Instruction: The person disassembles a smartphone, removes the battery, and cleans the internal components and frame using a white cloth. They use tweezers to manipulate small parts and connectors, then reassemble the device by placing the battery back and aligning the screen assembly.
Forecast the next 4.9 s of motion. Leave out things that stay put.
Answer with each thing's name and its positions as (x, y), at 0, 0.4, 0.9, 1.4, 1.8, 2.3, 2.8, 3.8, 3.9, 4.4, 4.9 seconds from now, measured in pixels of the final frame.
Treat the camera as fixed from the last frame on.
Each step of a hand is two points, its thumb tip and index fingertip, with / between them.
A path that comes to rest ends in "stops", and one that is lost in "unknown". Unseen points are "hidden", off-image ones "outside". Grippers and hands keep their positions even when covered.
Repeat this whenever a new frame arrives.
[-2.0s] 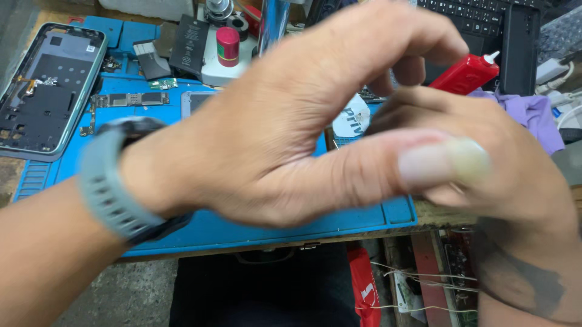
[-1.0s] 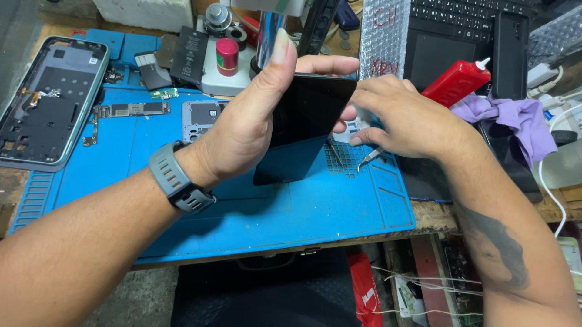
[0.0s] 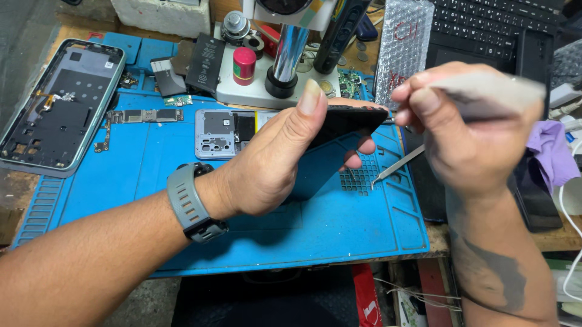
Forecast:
black phone with cracked screen: (332, 150) (342, 153) (358, 150) (362, 160) (365, 171) (365, 174) (365, 171) (373, 188) (373, 189) (373, 189) (374, 194)
white plastic pry card: (489, 94) (405, 182) (401, 192) (405, 206) (407, 223) (404, 227) (412, 228) (413, 248) (411, 248) (405, 249) (401, 259)
left hand: (311, 88)/(379, 114) (319, 119)/(378, 123) (329, 145)/(385, 126) (338, 165)/(383, 136) (343, 183)/(380, 147) (343, 186)/(386, 147) (341, 181)/(384, 150) (347, 207)/(388, 162) (348, 209)/(389, 161) (341, 211)/(385, 163) (352, 221)/(383, 167)
right hand: (418, 94)/(416, 88) (375, 142)/(390, 124) (380, 151)/(391, 129) (385, 163)/(392, 139) (390, 173)/(393, 149) (391, 181)/(393, 152) (389, 191)/(397, 154) (398, 210)/(405, 171) (396, 209)/(404, 173) (396, 209)/(404, 174) (389, 213)/(399, 182)

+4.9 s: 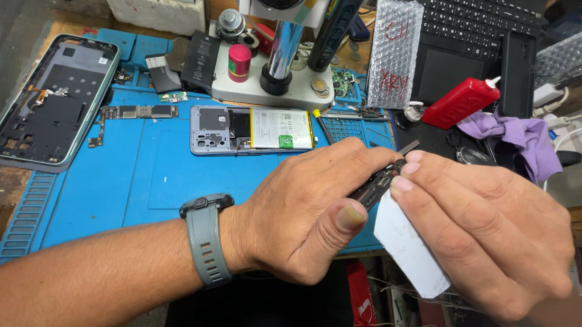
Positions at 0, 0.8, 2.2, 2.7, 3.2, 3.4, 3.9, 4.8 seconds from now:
black phone with cracked screen: (376, 186) (375, 191) (379, 192) (377, 192) (396, 161) (389, 163) (373, 169) (346, 202)
white plastic pry card: (409, 245) (411, 251) (412, 253) (404, 267) (462, 194) (442, 187) (415, 188) (399, 224)
left hand: (359, 211)/(384, 160) (362, 220)/(386, 168) (372, 220)/(390, 172) (375, 217)/(393, 176) (381, 179)/(403, 151) (374, 173)/(351, 191) (366, 177)/(320, 205) (292, 219)/(299, 205)
right hand: (390, 205)/(401, 174) (406, 216)/(402, 179) (406, 218)/(403, 184) (389, 250)/(391, 196) (416, 149)/(424, 140) (394, 162)/(406, 153) (381, 168)/(387, 159) (364, 215)/(375, 202)

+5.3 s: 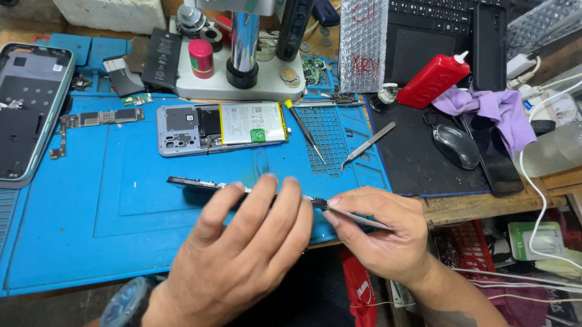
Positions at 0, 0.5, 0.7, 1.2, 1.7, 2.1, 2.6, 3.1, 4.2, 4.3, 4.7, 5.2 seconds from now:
white plastic pry card: (359, 218) (359, 217) (359, 221) (357, 227) (356, 226) (359, 228) (385, 231) (373, 225) (360, 199) (358, 199) (337, 198) (323, 195)
left hand: (292, 223)/(300, 194) (294, 230)/(299, 200) (299, 226)/(302, 202) (314, 225)/(305, 206) (319, 213)/(308, 199) (320, 208)/(313, 200) (326, 206)/(312, 203) (326, 208)/(313, 201) (265, 227)/(223, 176) (266, 225)/(225, 176) (269, 225)/(228, 176) (269, 224)/(230, 177)
right hand: (333, 213)/(337, 200) (335, 214)/(337, 201) (335, 219)/(335, 204) (334, 223)/(334, 209) (332, 224)/(335, 205) (334, 221)/(341, 205) (359, 228)/(372, 207) (350, 225)/(361, 207) (345, 208)/(337, 191) (341, 207)/(333, 192) (324, 207)/(319, 188) (312, 201)/(304, 187)

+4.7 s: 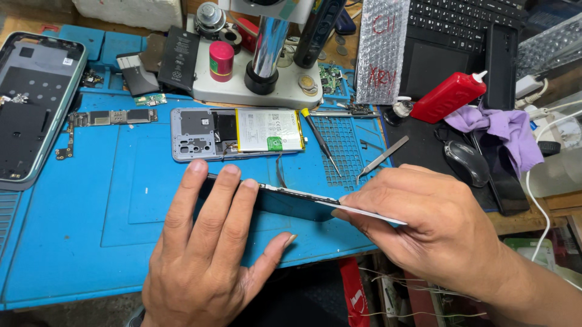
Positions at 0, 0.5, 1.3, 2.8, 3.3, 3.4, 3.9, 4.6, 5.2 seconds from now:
black phone with cracked screen: (268, 198) (268, 197) (266, 199) (254, 197) (254, 198) (251, 196) (245, 197) (241, 199) (270, 306)
white plastic pry card: (362, 213) (348, 209) (298, 204) (278, 194) (270, 191) (264, 191) (261, 191) (262, 182) (326, 258)
left hand: (285, 235)/(249, 183) (286, 234)/(251, 185) (283, 233)/(240, 188) (264, 238)/(201, 178) (265, 239)/(202, 177) (264, 237)/(201, 177) (260, 239)/(197, 176) (260, 247)/(180, 175) (174, 263)/(264, 198)
right hand: (347, 220)/(344, 201) (335, 214)/(330, 199) (291, 215)/(288, 193) (291, 214)/(289, 195) (283, 210)/(290, 193) (277, 208)/(283, 193) (261, 208)/(266, 186) (265, 201)/(266, 175) (321, 281)/(312, 264)

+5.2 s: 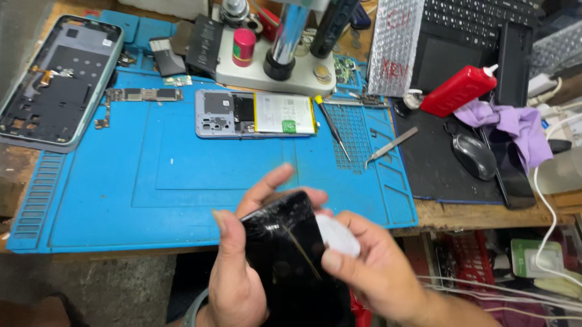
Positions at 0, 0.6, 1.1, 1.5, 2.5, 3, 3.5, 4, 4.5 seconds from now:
black phone with cracked screen: (291, 263) (314, 322) (318, 319) (328, 313) (344, 312) (345, 315) stops
white plastic pry card: (337, 236) (344, 317) (344, 305) (351, 296) (369, 294) (372, 294) (373, 291) stops
left hand: (214, 217)/(287, 174) (276, 258)/(337, 264) (277, 260)/(335, 259) (290, 262)/(345, 260) (317, 276)/(355, 262) (320, 275)/(358, 264) (322, 273)/(359, 262) (324, 264)/(364, 261) (324, 262)/(365, 261)
right hand: (333, 255)/(325, 241) (350, 299)/(337, 314) (357, 289)/(334, 303) (362, 280)/(338, 291) (373, 287)/(365, 283) (375, 286)/(369, 281) (377, 284)/(371, 279) (378, 275)/(371, 273) (378, 278)/(374, 272)

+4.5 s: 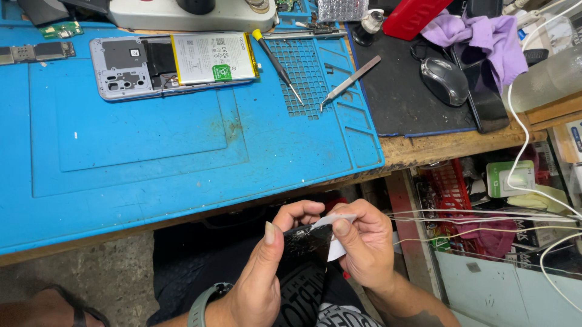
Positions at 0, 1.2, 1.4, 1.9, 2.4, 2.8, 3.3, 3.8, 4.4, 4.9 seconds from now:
black phone with cracked screen: (304, 271) (316, 274) (317, 275) (373, 117) (283, 113) (264, 102) (254, 103) (252, 105) stops
white plastic pry card: (336, 234) (358, 256) (357, 261) (456, 166) (343, 121) (338, 98) (333, 90) (333, 91) (327, 85) (326, 92)
left hand: (267, 221)/(322, 211) (284, 248)/(325, 224) (284, 250)/(326, 225) (325, 230)/(344, 100) (226, 98)/(299, 56) (212, 57)/(293, 45) (220, 50)/(285, 39) (203, 54)/(282, 37) (200, 41)/(285, 40) (196, 54)/(278, 45)
right hand: (342, 224)/(338, 219) (364, 264)/(356, 250) (367, 273)/(356, 256) (385, 194)/(415, 161) (293, 153)/(297, 115) (281, 140)/(272, 100) (282, 136)/(276, 97) (285, 137)/(276, 93) (279, 142)/(266, 90) (275, 144)/(259, 96)

